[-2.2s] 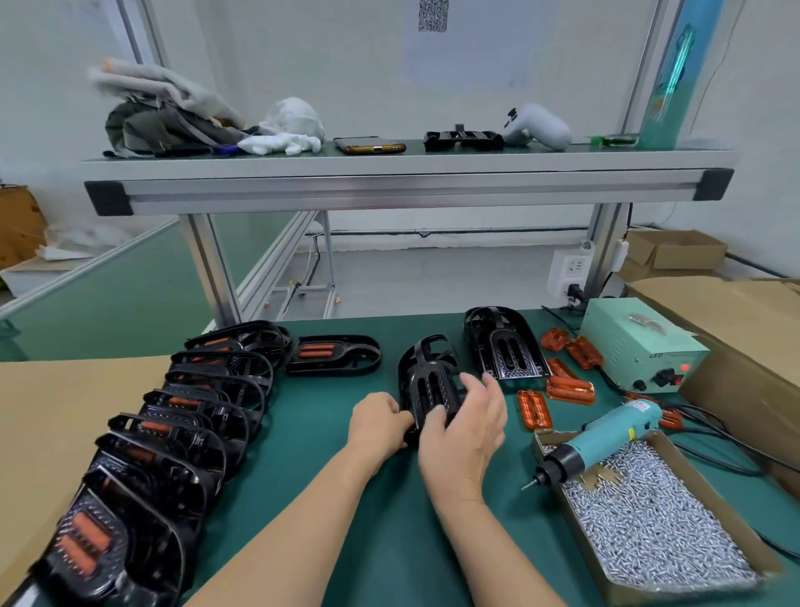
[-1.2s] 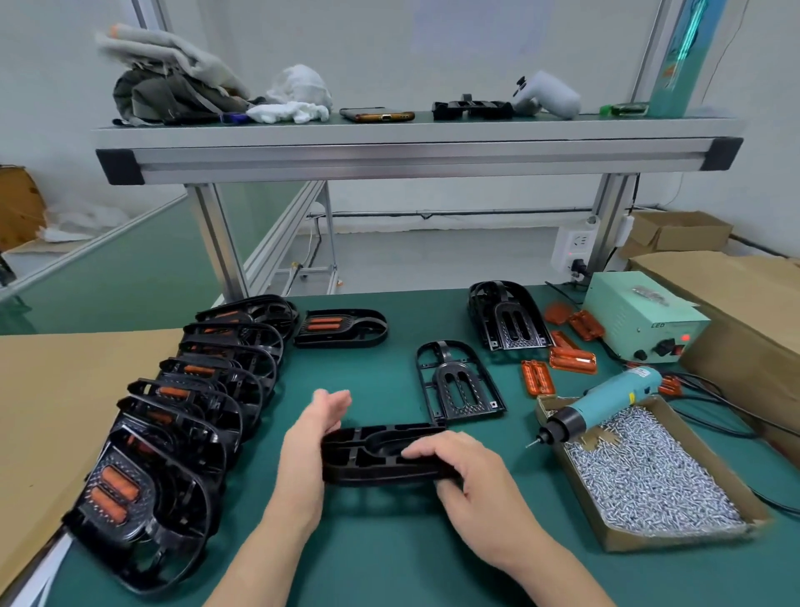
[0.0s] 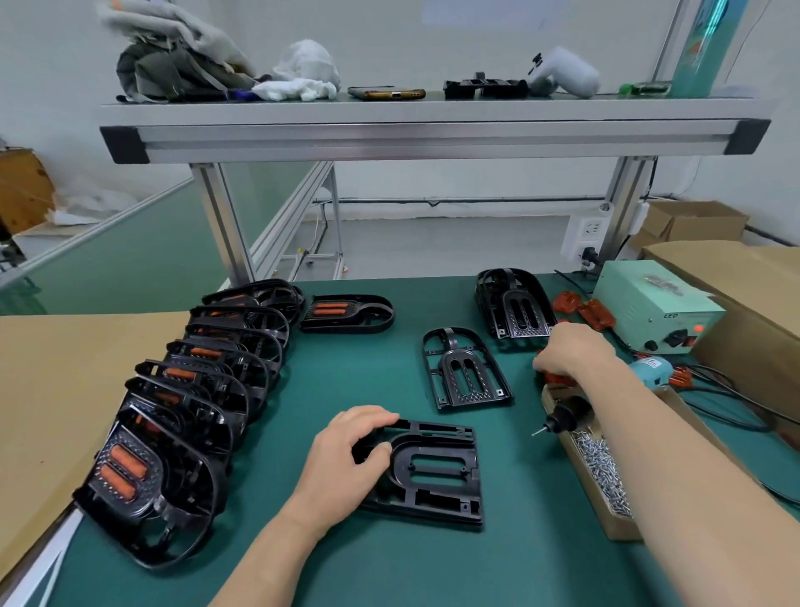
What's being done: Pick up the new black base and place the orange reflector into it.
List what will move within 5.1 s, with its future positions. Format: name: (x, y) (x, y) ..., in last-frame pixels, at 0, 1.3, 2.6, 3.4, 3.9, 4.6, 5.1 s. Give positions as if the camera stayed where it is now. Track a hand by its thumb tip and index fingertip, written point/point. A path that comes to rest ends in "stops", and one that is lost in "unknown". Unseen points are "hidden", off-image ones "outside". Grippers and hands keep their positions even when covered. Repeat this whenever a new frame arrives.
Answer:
black plastic pedal base: (412, 471) (414, 467) (426, 485) (430, 487) (432, 485) (439, 478) (449, 482)
orange reflector: (558, 375) (441, 414) (435, 429) (402, 472) (408, 477) (419, 478) (426, 481)
left hand: (382, 443)/(400, 418) (387, 427)/(364, 402) (410, 442)/(416, 433) (373, 446)/(374, 449) (384, 464)/(386, 465) (420, 467)/(420, 473) (432, 471)/(441, 475)
right hand: (542, 364)/(556, 359) (424, 424)/(439, 371) (425, 447)/(431, 414) (390, 486)/(390, 448) (408, 440)/(404, 436) (617, 442)/(613, 449) (592, 444)/(595, 445)

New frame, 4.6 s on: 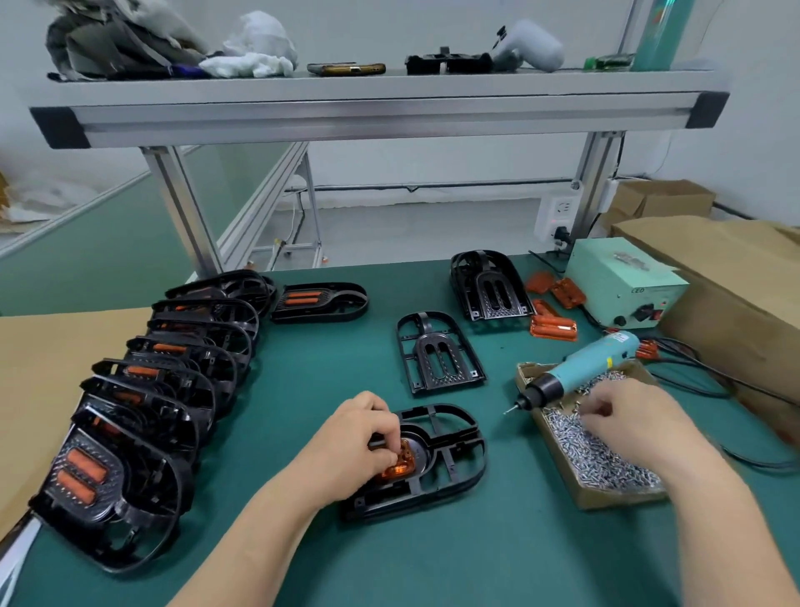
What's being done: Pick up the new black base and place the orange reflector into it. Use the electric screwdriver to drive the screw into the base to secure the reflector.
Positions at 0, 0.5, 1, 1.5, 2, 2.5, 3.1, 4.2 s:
orange reflector: (392, 463) (399, 466) (410, 464) stops
teal electric screwdriver: (580, 369) (580, 369) (580, 369) (580, 369) (580, 369) (575, 366) (541, 352) (519, 334)
small silver screw: hidden hidden hidden (456, 384) hidden hidden (459, 446) (411, 410)
left hand: (395, 452)/(394, 458) (407, 455)/(415, 458) (413, 412)/(422, 413) (464, 396)/(473, 400) (449, 402)/(444, 396) (451, 410)/(446, 406) (449, 421)/(452, 430) (411, 419)/(409, 423)
right hand: (586, 416)/(583, 422) (563, 419)/(565, 420) (567, 410)/(571, 416) (458, 387)/(458, 385) (534, 347)/(541, 338) (561, 348)/(564, 358) (529, 306)/(522, 315) (497, 295)/(509, 303)

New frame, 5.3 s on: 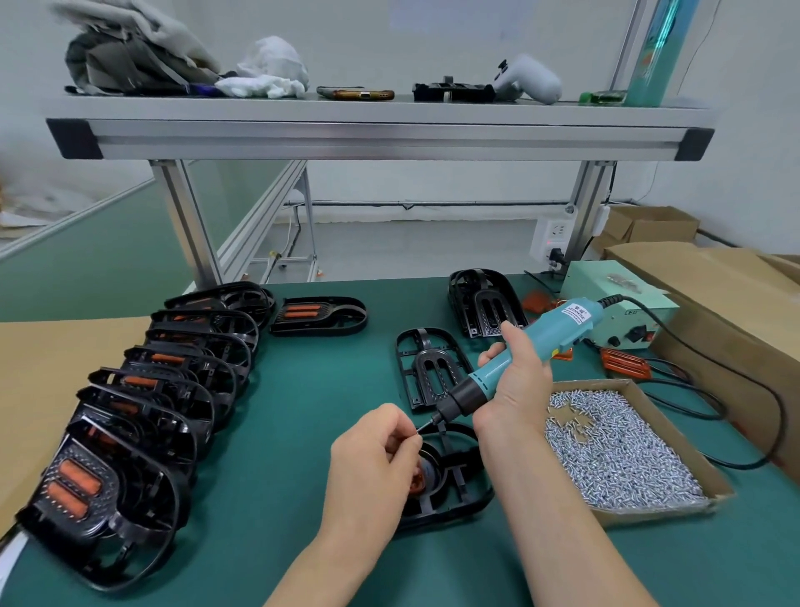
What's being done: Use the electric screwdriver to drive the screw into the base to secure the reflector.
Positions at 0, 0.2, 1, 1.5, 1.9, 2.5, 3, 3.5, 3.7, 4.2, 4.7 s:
teal electric screwdriver: (519, 358) (520, 359) (518, 362) (517, 363) (515, 363) (514, 363) (512, 362) (522, 346) (505, 346) (486, 343) (457, 339)
small silver screw: (416, 433) (416, 431) (417, 435) (422, 434) (419, 431) (416, 434) (414, 437) (427, 452) (425, 460) hidden hidden
left hand: (412, 440)/(415, 447) (410, 437)/(416, 441) (407, 440)/(413, 447) (411, 438)/(414, 447) (404, 434)/(403, 450) (410, 430)/(419, 431) (424, 446)/(423, 407) (440, 509)/(407, 412) stops
right hand: (498, 322)/(510, 327) (499, 323)/(513, 326) (495, 327)/(509, 332) (494, 328)/(509, 333) (492, 330)/(506, 335) (490, 331)/(507, 335) (488, 330)/(504, 334) (487, 325)/(501, 329) (465, 332)/(479, 336) (447, 335)/(459, 337) (416, 340)/(427, 339)

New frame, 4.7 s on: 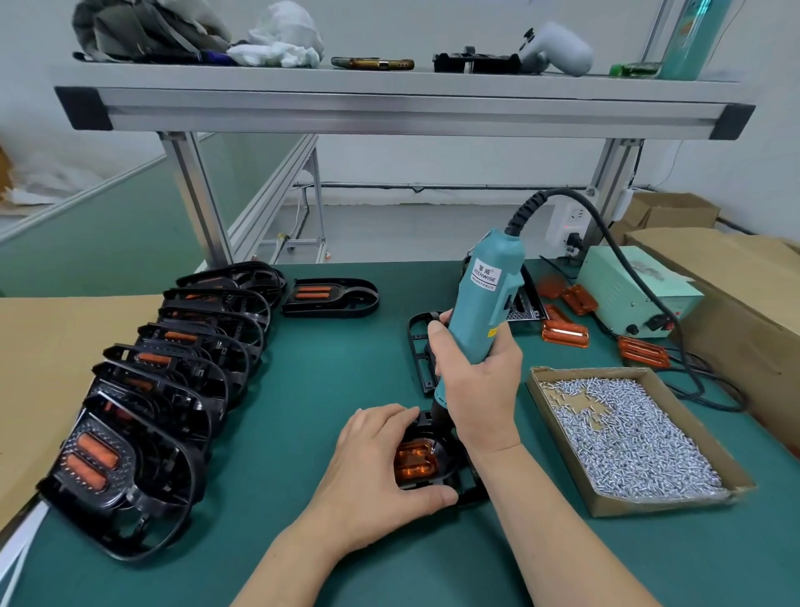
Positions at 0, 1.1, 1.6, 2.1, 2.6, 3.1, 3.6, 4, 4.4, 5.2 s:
left hand: (453, 493)/(422, 399) (454, 497)/(422, 402) (453, 498)/(416, 460) (453, 499)/(415, 460) (455, 500)/(414, 460) (453, 499)/(415, 460) (454, 499)/(414, 460) (454, 498)/(414, 460) (455, 498)/(415, 458) (416, 459)/(411, 458)

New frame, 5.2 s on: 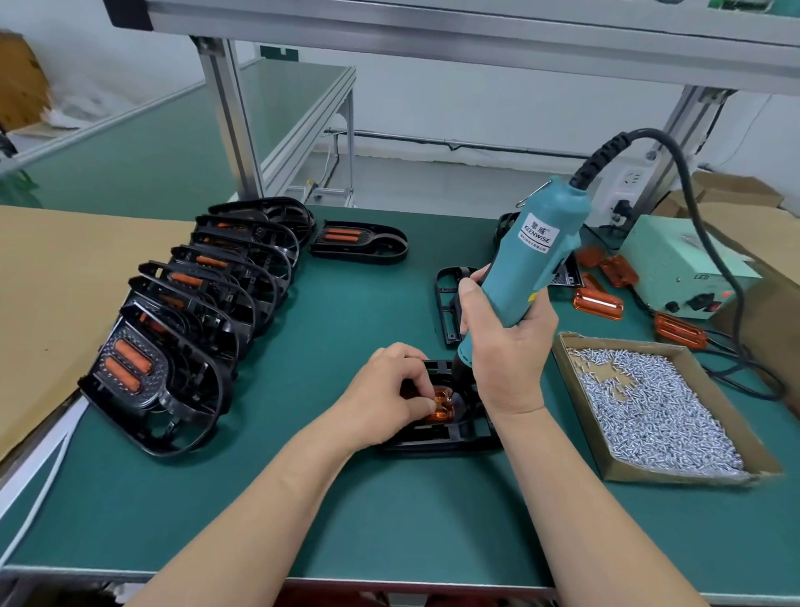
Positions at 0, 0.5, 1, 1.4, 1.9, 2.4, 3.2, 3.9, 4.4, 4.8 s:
teal electric screwdriver: (518, 274) (515, 271) (554, 284) (605, 303) (608, 339) (609, 338) (609, 338) (601, 340) (615, 301) (560, 287)
small silver screw: hidden hidden hidden hidden hidden hidden (480, 340) hidden hidden (449, 368)
left hand: (433, 404)/(429, 402) (433, 402)/(431, 402) (431, 403)/(429, 404) (430, 402)/(428, 405) (432, 404)/(433, 403) (436, 401)/(439, 393) (480, 352)/(496, 343) (457, 362)/(469, 361) (450, 362)/(459, 366) (437, 364)/(448, 370)
right hand: (466, 279)/(478, 282) (464, 279)/(477, 294) (497, 269)/(510, 279) (620, 271)/(602, 280) (599, 310)/(628, 333) (597, 382)/(597, 382) (475, 342)/(490, 340) (592, 315)/(607, 335) (582, 271)/(601, 270) (530, 249)/(548, 252)

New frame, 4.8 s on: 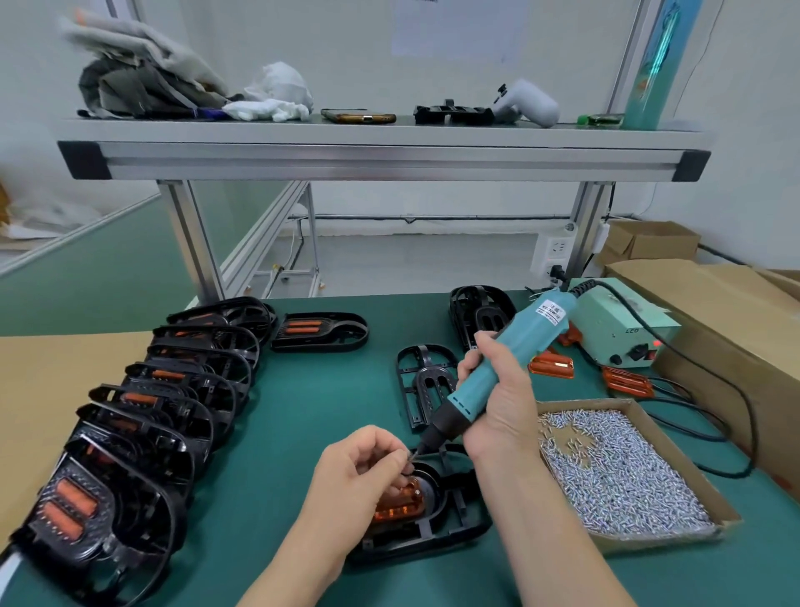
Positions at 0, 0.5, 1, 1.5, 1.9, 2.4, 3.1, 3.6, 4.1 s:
teal electric screwdriver: (500, 367) (509, 359) (512, 359) (513, 364) (509, 371) (461, 364) (410, 373) (391, 374) (423, 383)
small silver screw: (411, 459) (403, 448) (402, 448) (402, 450) (398, 451) (369, 481) hidden hidden hidden
left hand: (400, 456)/(409, 464) (397, 460)/(402, 459) (400, 458)/(403, 457) (399, 460)/(401, 460) (393, 460)/(396, 458) (387, 577)/(334, 414) (385, 564)/(330, 415) stops
right hand: (469, 334)/(486, 334) (487, 318)/(498, 327) (492, 319)/(500, 328) (492, 326)/(504, 336) (490, 331)/(503, 341) (429, 337)/(439, 347) (370, 359)/(379, 374) (354, 367)/(369, 389) (385, 369)/(392, 384)

